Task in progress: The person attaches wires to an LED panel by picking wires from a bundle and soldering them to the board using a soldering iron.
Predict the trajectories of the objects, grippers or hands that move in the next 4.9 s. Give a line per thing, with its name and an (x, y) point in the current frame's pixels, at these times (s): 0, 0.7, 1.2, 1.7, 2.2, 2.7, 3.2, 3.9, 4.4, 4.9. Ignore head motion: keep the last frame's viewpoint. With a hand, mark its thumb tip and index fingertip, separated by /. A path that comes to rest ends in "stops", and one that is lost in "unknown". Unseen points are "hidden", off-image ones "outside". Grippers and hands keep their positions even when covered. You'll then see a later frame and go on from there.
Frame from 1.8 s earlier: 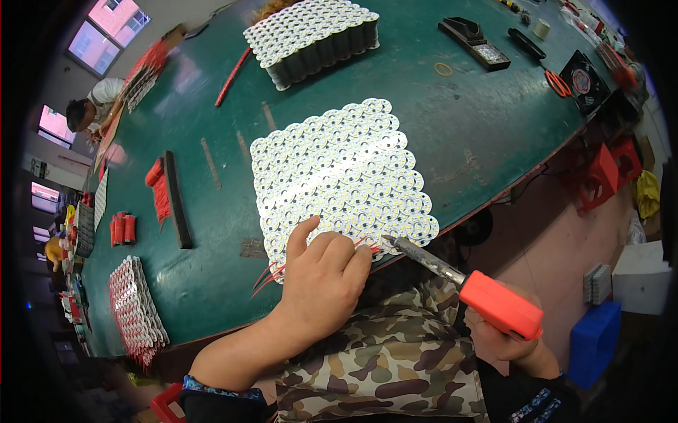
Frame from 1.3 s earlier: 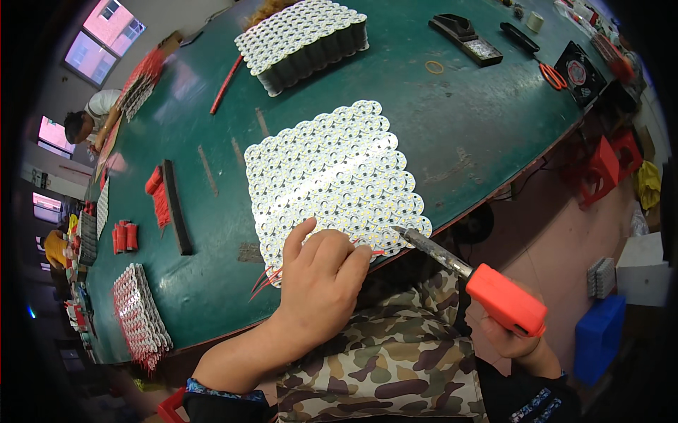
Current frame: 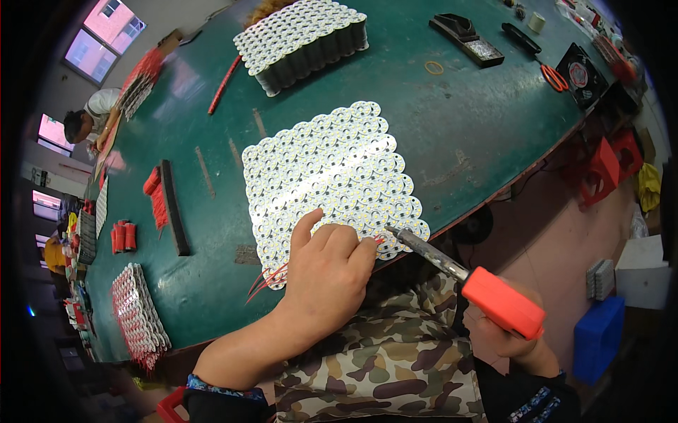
small bunch of red wires: (378, 241) (387, 245) (385, 246) (385, 245) (386, 244) (394, 233) (394, 232) (397, 232) (396, 232) (402, 237)
left hand: (355, 255)/(370, 246) (364, 257)/(378, 249) (363, 258)/(378, 250) (364, 257)/(377, 248) (368, 258)/(378, 250) (373, 248)/(387, 239) (376, 246)/(389, 238) (381, 244)/(389, 238) (382, 245)/(388, 240) (385, 251)/(400, 242)
right hand: (472, 321)/(482, 284) (479, 322)/(485, 309) (469, 330)/(484, 291) (472, 327)/(483, 291) (480, 325)/(497, 288) (486, 323)/(502, 284) (481, 318)/(499, 278) (476, 320)/(492, 280) (485, 318)/(504, 280) (485, 320)/(506, 283)

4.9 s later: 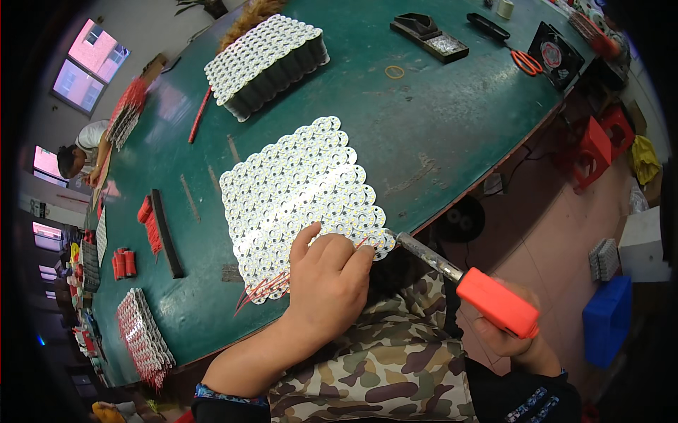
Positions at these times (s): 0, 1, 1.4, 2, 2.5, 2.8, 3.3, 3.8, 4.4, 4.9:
orange soldering gun: (482, 293) (496, 293) (505, 268) (476, 261) (473, 266) (472, 267) (475, 265) (476, 269) (473, 279) (470, 279)
small bunch of red wires: hidden hidden hidden hidden (159, 239) (161, 240) (161, 244) (146, 228) (182, 214) (192, 218)
left hand: (357, 261)/(370, 251) (365, 259)/(373, 251) (307, 277)/(310, 263) (162, 248)/(162, 243) (160, 248)/(161, 244) (159, 250)/(158, 244) (161, 249)/(162, 247) (147, 245)/(145, 243) (174, 230)/(176, 227) (187, 232)/(188, 228)
right hand: (470, 322)/(485, 284) (486, 318)/(486, 304) (498, 302)/(495, 278) (477, 295)/(478, 265) (471, 303)/(465, 276) (472, 305)/(467, 277) (473, 301)/(471, 274) (474, 302)/(473, 275) (461, 322)/(459, 295) (458, 322)/(457, 298)

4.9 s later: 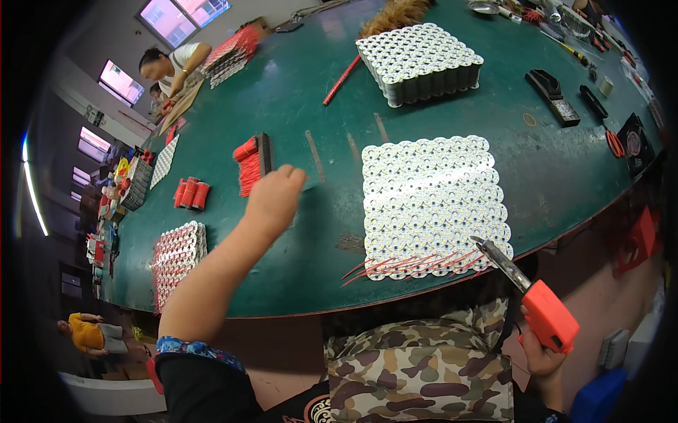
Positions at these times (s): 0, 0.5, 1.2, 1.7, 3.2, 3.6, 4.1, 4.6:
orange soldering gun: (542, 304) (527, 300) (463, 291) (456, 292) (474, 295) (478, 294) (486, 295) (487, 296)
small bunch of red wires: (305, 176) (326, 207) (371, 248) (371, 246) (360, 239) (362, 240) (337, 221) (349, 245)
left hand: (294, 187)/(296, 184) (309, 217)/(317, 208) (356, 258)/(366, 247) (355, 259)/(365, 247) (349, 240)/(349, 235) (355, 242)/(354, 238) (330, 227)/(326, 225) (337, 246)/(337, 241)
right hand: (524, 337)/(528, 317) (510, 334)/(513, 314) (454, 324)/(463, 284) (451, 323)/(457, 282) (465, 330)/(473, 290) (468, 330)/(477, 292) (473, 329)/(479, 299) (474, 331)/(482, 299)

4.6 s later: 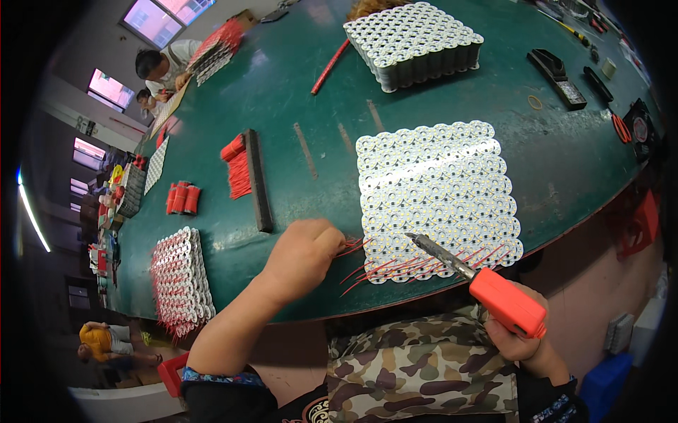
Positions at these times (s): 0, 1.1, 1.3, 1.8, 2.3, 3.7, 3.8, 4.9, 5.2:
orange soldering gun: (495, 294) (502, 253) (458, 218) (460, 203) (462, 204) (479, 229) (494, 229) (466, 298) (464, 300)
small bunch of red wires: (347, 244) (353, 244) (398, 263) (421, 258) (422, 258) (430, 293) (401, 272) (370, 247) (373, 249)
left hand: (334, 247)/(334, 242) (338, 248)/(335, 245) (389, 272)/(385, 265) (420, 267)/(414, 262) (420, 259)/(421, 264) (422, 296)/(431, 295) (394, 279)/(402, 271) (361, 267)/(367, 253) (359, 265)/(370, 250)
right hand: (482, 330)/(490, 297) (480, 304)/(488, 260) (428, 284)/(445, 221) (427, 262)/(441, 215) (427, 260)/(444, 217) (441, 290)/(446, 250) (455, 280)/(463, 240) (460, 328)/(472, 288) (461, 331)/(472, 287)

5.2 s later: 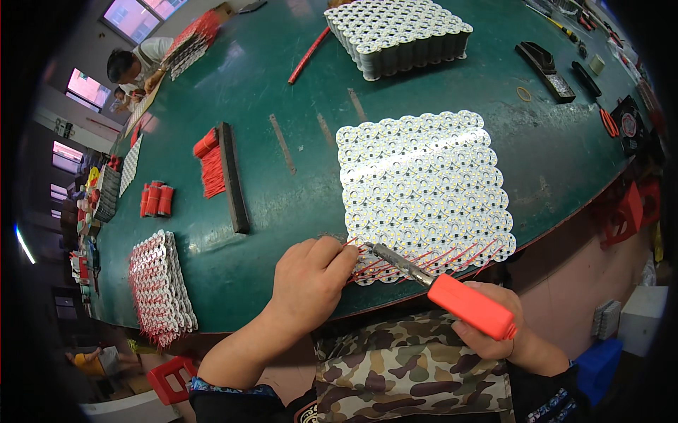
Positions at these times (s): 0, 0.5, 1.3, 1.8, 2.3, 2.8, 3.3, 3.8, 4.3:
orange soldering gun: (457, 298) (474, 293) (471, 289) (465, 293) (479, 289) (483, 293) (482, 292) (474, 295) (473, 296)
small bunch of red wires: (357, 247) (357, 247) (375, 237) (373, 238) (371, 238) (372, 240) (375, 242) (380, 242) (381, 242)
left hand: (343, 265)/(354, 250) (342, 266)/(353, 250) (358, 253)/(370, 240) (354, 255)/(369, 241) (355, 254)/(366, 242) (357, 257)/(369, 243) (358, 259)/(371, 249) (366, 261)/(374, 248) (366, 261)/(376, 250)
right hand: (454, 329)/(465, 285) (461, 329)/(470, 290) (463, 322)/(475, 279) (459, 326)/(467, 284) (468, 321)/(481, 284) (473, 322)/(489, 284) (472, 325)/(486, 284) (468, 328)/(485, 286) (468, 329)/(479, 288)

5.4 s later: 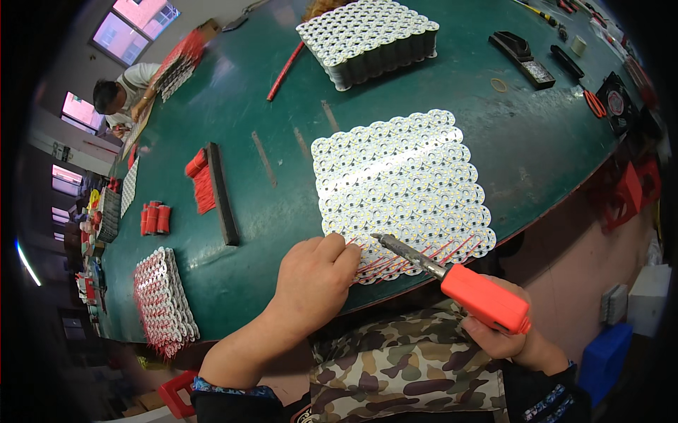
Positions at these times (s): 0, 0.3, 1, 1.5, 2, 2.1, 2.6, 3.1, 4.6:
orange soldering gun: (468, 289) (474, 287) (487, 283) (490, 283) (482, 282) (479, 283) (467, 287) (472, 287) (482, 270)
small bunch of red wires: (360, 245) (350, 246) (315, 237) (340, 226) (369, 237) (372, 234) (373, 234) (375, 233) (361, 246)
left hand: (347, 264)/(354, 253) (338, 255)/(341, 246) (306, 242)/(322, 220) (340, 236)/(338, 225) (354, 255)/(367, 240) (356, 254)/(370, 239) (358, 253)/(371, 237) (360, 252)/(370, 237) (209, 193)/(206, 188)
right hand: (461, 321)/(469, 281) (463, 323)/(469, 283) (474, 318)/(486, 274) (475, 318)/(482, 280) (471, 316)/(475, 277) (469, 316)/(476, 276) (460, 320)/(469, 279) (463, 320)/(470, 283) (479, 304)/(480, 272)

